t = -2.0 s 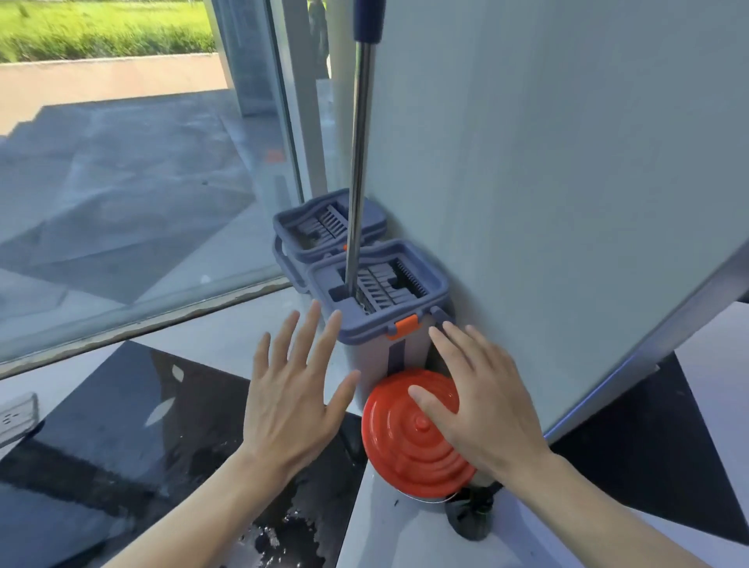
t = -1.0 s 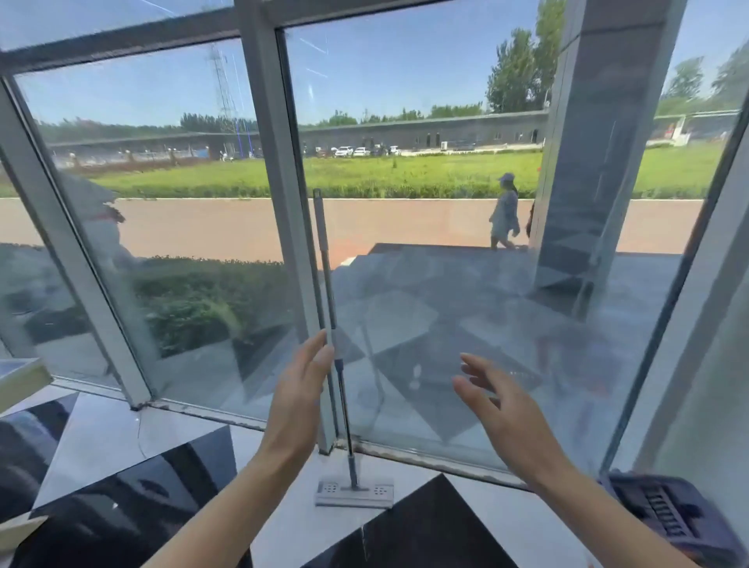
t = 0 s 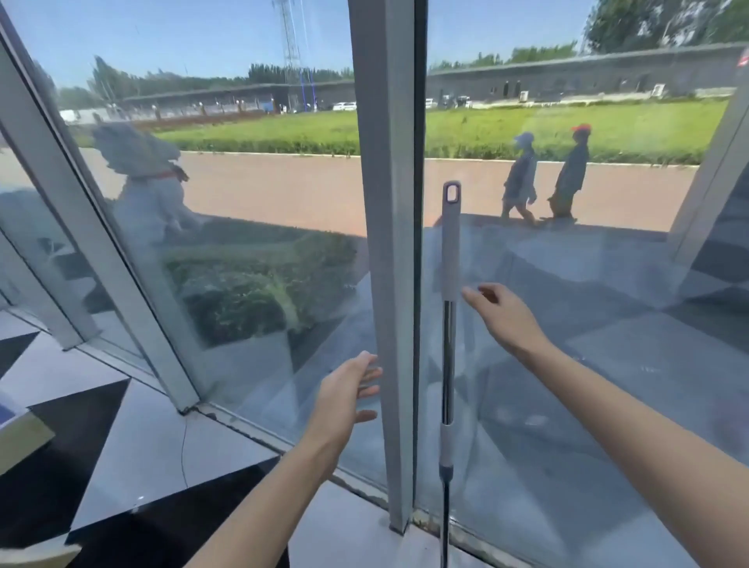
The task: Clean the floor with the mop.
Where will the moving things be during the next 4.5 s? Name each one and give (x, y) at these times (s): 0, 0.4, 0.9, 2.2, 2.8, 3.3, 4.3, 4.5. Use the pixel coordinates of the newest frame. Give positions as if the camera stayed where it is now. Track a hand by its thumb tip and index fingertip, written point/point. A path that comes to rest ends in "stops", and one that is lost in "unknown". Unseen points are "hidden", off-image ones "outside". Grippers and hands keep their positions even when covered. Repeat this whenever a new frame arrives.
flat mop with light gray grip: (447, 439) (449, 437) (449, 463) outside outside outside outside outside
left hand: (365, 352)/(383, 357) (372, 318)/(387, 330) (403, 357)/(414, 397) outside outside unknown
right hand: (463, 284)/(474, 282) (430, 264)/(449, 260) (423, 289)/(431, 289) unknown

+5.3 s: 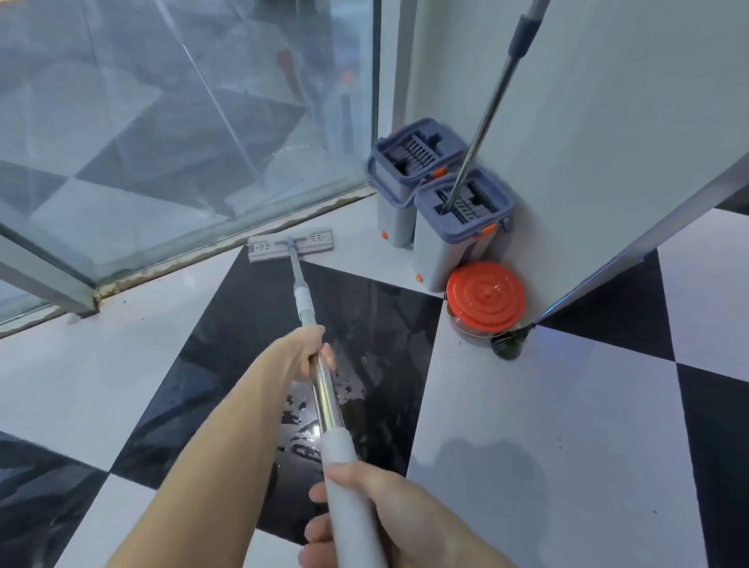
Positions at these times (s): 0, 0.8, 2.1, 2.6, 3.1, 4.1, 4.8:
flat mop with light gray grip: (307, 312) (421, 482) (400, 315) outside outside (358, 504) outside
left hand: (329, 336)/(329, 342) (429, 486)/(437, 506) (414, 339)/(419, 349) unknown
right hand: (318, 472)/(310, 505) outside (467, 455)/(478, 515) outside unknown

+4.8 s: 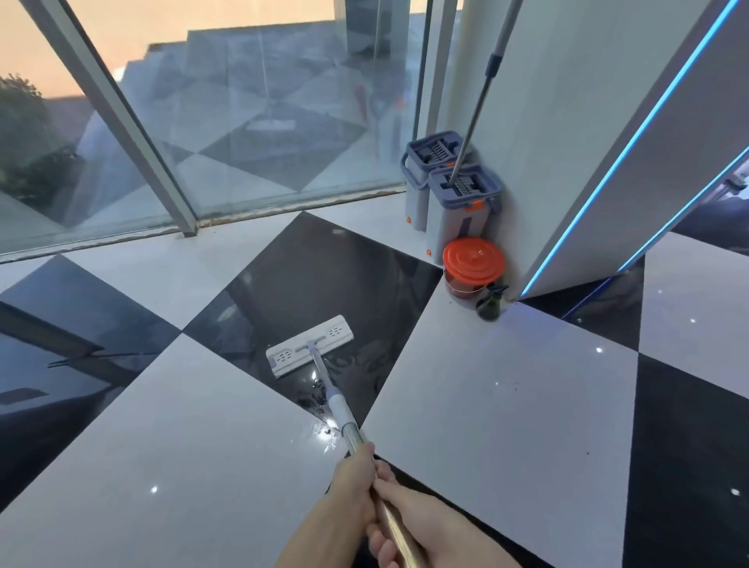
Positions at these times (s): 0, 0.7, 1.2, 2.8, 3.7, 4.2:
flat mop with light gray grip: (343, 416) (260, 270) (240, 251) (102, 291) (16, 256) outside
left hand: (376, 443)/(375, 457) (286, 303)/(283, 310) (269, 285)/(268, 289) (148, 344)/(154, 343) (86, 293)/(74, 295) outside/(1, 415)
right hand: (363, 478)/(355, 472) (259, 344)/(251, 364) (246, 299)/(236, 329) (43, 352)/(27, 344) outside outside

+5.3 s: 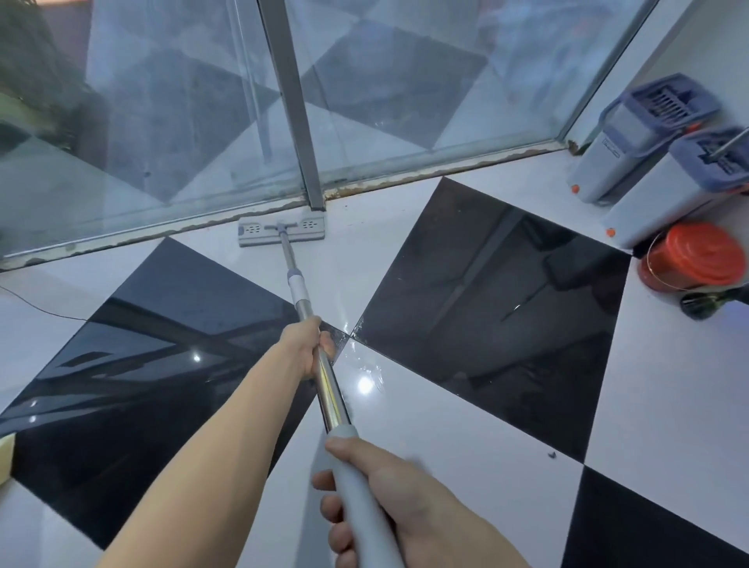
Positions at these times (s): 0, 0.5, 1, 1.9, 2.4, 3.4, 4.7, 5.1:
flat mop with light gray grip: (300, 294) (330, 509) outside (150, 347) (124, 471) outside outside hidden
left hand: (323, 321)/(322, 330) (359, 486)/(356, 505) outside (206, 342)/(200, 353) (210, 441)/(207, 457) outside outside outside
right hand: (318, 442)/(316, 487) outside outside outside outside outside unknown

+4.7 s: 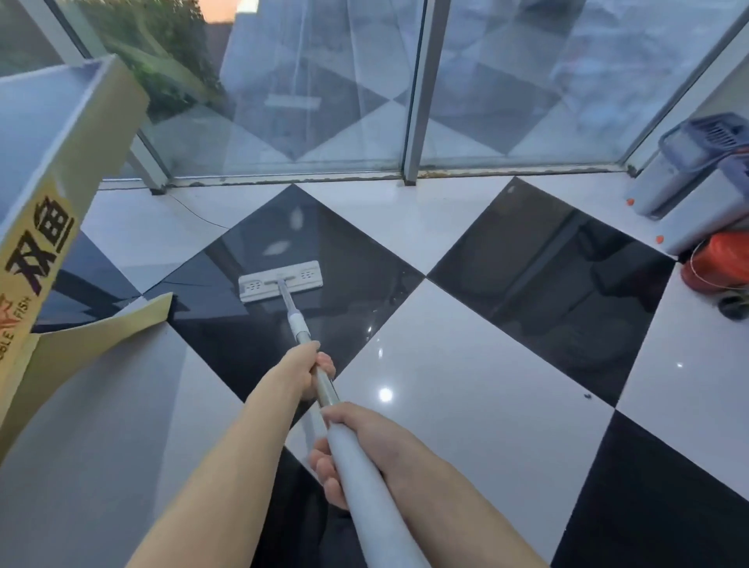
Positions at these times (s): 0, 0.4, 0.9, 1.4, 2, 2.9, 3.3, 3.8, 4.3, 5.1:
flat mop with light gray grip: (300, 329) outside outside (321, 416) (404, 542) outside (452, 346) (498, 351) (695, 537) (629, 353)
left hand: (325, 345)/(319, 353) outside outside (343, 412)/(337, 417) (406, 503)/(407, 537) outside (432, 370)/(432, 378) (477, 373)/(483, 381) (665, 550)/(679, 565) (580, 378)/(592, 385)
right hand: (310, 421)/(315, 455) outside outside outside outside outside outside (595, 513)/(624, 551) outside outside/(735, 497)

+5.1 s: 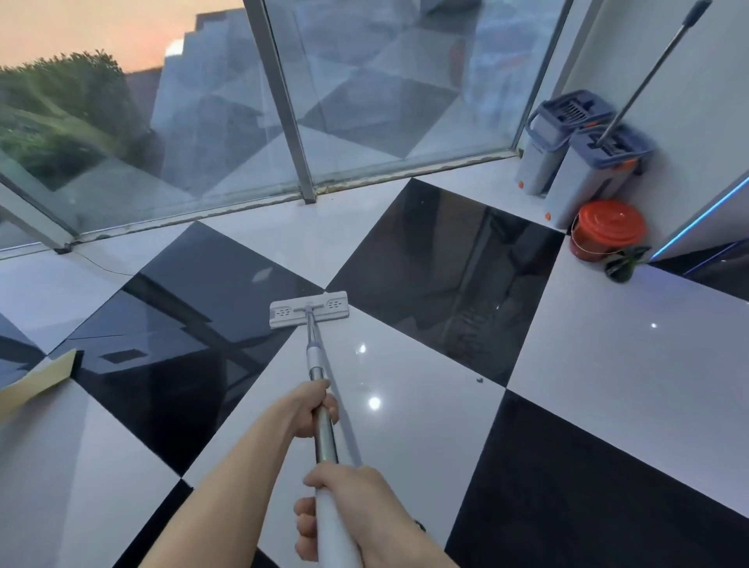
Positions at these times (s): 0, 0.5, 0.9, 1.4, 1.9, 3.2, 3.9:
flat mop with light gray grip: (316, 363) (363, 351) (526, 479) (601, 510) (495, 305) outside (671, 280)
left hand: (331, 385)/(330, 392) (369, 377)/(372, 381) (510, 476)/(522, 493) (600, 517)/(637, 554) (481, 326)/(488, 334) outside (619, 313)/(629, 318)
right hand: (302, 492)/(303, 494) (398, 474)/(389, 478) outside outside (584, 378)/(588, 395) outside outside

